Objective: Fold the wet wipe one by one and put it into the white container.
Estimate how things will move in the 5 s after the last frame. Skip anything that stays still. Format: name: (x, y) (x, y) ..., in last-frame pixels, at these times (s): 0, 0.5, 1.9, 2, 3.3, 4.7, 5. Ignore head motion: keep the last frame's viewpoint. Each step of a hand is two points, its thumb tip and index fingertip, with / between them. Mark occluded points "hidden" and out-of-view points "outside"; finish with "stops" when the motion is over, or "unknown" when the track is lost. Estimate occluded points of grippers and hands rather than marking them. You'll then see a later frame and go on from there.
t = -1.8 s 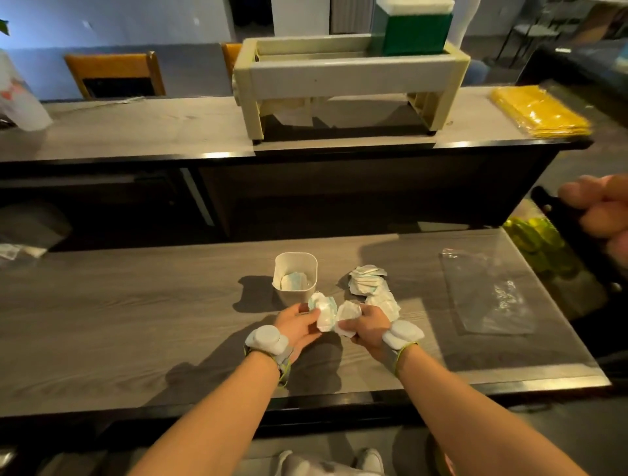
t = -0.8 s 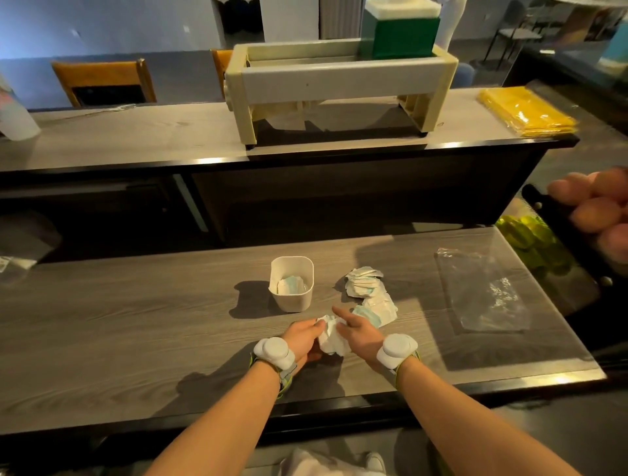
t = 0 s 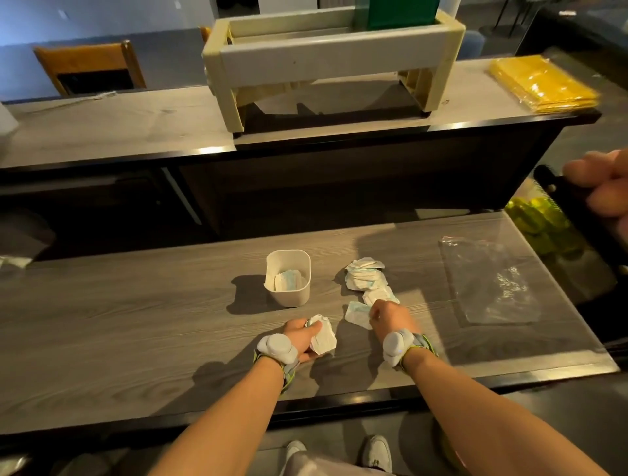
bunch of white wet wipes: (322, 335) (328, 335) (296, 247) (283, 255) (285, 279) stops
bunch of white wet wipes: (381, 295) (381, 295) (381, 295) (381, 295) (381, 295) (365, 306) (369, 309)
left hand: (320, 324)/(324, 323) (325, 324)/(326, 323) (272, 228)/(278, 235) (265, 254)/(265, 252) (279, 317)/(280, 323) (364, 292)/(367, 297) (354, 305)/(352, 297)
right hand: (376, 316)/(372, 317) (366, 316)/(369, 320) (302, 252)/(307, 259) (286, 261)/(295, 266) (356, 291)/(356, 293) (368, 310)/(370, 304) (381, 312)/(378, 304)

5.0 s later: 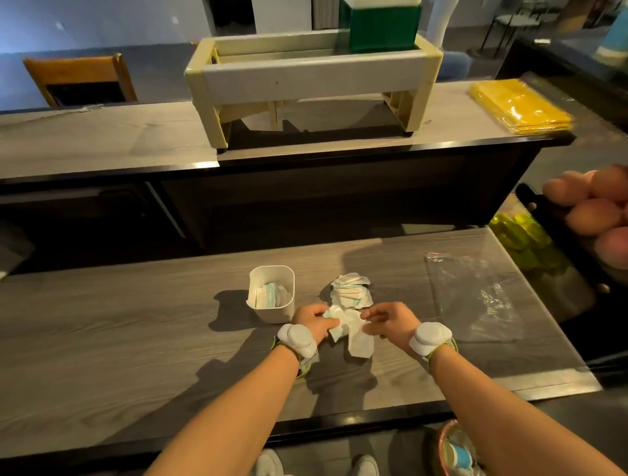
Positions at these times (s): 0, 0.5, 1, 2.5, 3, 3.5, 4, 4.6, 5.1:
bunch of white wet wipes: (350, 329) (336, 338) (323, 333) (308, 334) (310, 336) (310, 336) (315, 285) (263, 284) (262, 291)
left hand: (338, 323)/(337, 314) (341, 322)/(333, 331) (321, 319)/(321, 327) (311, 328)/(308, 327) (307, 328)/(306, 326) (312, 324)/(309, 322) (304, 267)/(311, 282) (242, 283)/(248, 283) unknown
right hand: (364, 330)/(361, 322) (337, 326)/(336, 318) (354, 336)/(356, 313) (339, 324)/(343, 320) (341, 342)/(350, 346) (333, 322)/(334, 331) (310, 291)/(311, 291) (259, 277)/(277, 279) (264, 276)/(278, 278)

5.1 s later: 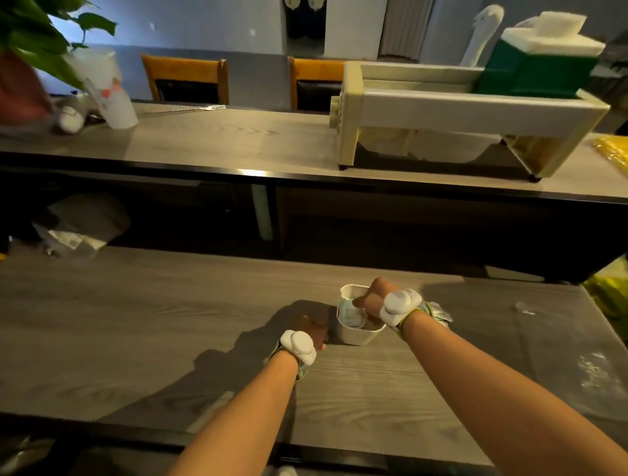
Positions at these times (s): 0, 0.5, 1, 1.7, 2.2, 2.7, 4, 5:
bunch of white wet wipes: hidden hidden hidden (435, 324) (402, 338) (406, 346) (400, 343) (407, 352)
right hand: (359, 296)/(368, 300) (428, 340)/(429, 339) (432, 338)/(441, 292) (451, 329)/(447, 329) (437, 329)/(443, 316) (437, 326)/(434, 327) (444, 318)/(441, 316) (434, 348)/(437, 337)

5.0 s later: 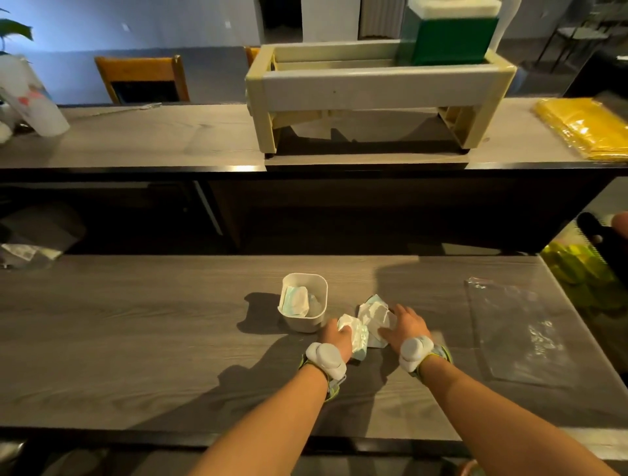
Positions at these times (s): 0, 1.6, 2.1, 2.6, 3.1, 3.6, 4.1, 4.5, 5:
bunch of white wet wipes: (354, 336) (296, 287) (286, 296) (286, 300) (288, 299) (287, 299) (294, 298) (293, 301) (303, 301)
left hand: (345, 327)/(340, 322) (277, 270)/(283, 269) unknown
right hand: (381, 330)/(387, 318) (312, 285)/(306, 283) (297, 284)/(305, 286) (294, 295)/(300, 295) (301, 287)/(305, 283) (291, 297)/(303, 298) (303, 291)/(306, 289) (302, 289)/(302, 282) (368, 328)/(376, 306)

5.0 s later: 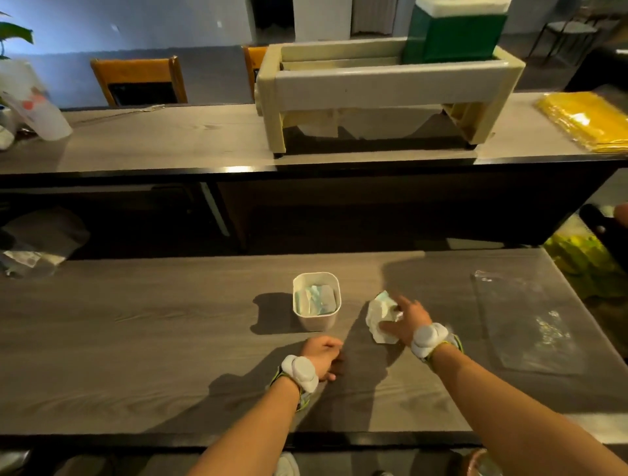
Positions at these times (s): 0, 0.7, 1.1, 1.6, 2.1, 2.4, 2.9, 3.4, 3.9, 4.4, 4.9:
bunch of white wet wipes: (382, 322) (385, 337) (381, 337) (366, 333) (368, 315) (332, 288) (303, 293) (305, 304) (306, 298) stops
left hand: (334, 351)/(342, 348) (343, 340)/(348, 343) (363, 323)/(368, 335) (366, 339)/(366, 327) (360, 296)/(360, 305) (301, 270)/(312, 283) (296, 307)/(290, 307) (289, 301)/(285, 303) (288, 301)/(294, 304) (313, 341)/(319, 347) (338, 331)/(342, 341)
right hand: (380, 324)/(386, 301) (383, 335)/(383, 330) (380, 333)/(378, 329) (379, 332)/(371, 327) (363, 314)/(365, 306) (332, 283)/(337, 279) (309, 289)/(312, 296) (304, 298)/(301, 300) (315, 302)/(305, 305) (377, 316)/(381, 305) (376, 337)/(383, 325)

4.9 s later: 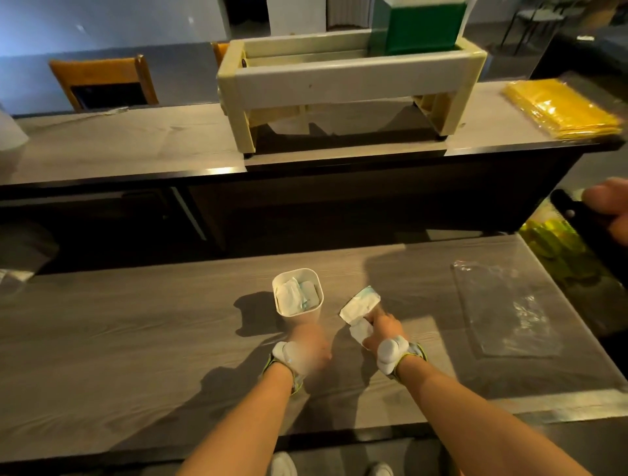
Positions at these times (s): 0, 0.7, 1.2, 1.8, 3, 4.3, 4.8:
white plastic container: (298, 297) (298, 297) (298, 297) (298, 297) (298, 297) (236, 262) (236, 263)
bunch of white wet wipes: (360, 309) (351, 301) (339, 321) (348, 351) (267, 296) hidden hidden
left hand: (323, 330)/(327, 340) (322, 334)/(323, 337) (322, 337)/(317, 343) (339, 337)/(340, 340) (266, 299)/(270, 299) (226, 284)/(224, 270) (235, 287)/(223, 275)
right hand: (360, 333)/(367, 321) (348, 304)/(382, 294) (357, 326)/(350, 319) (353, 345)/(359, 318) (288, 289)/(305, 294) (243, 280)/(250, 268) (251, 281)/(258, 267)

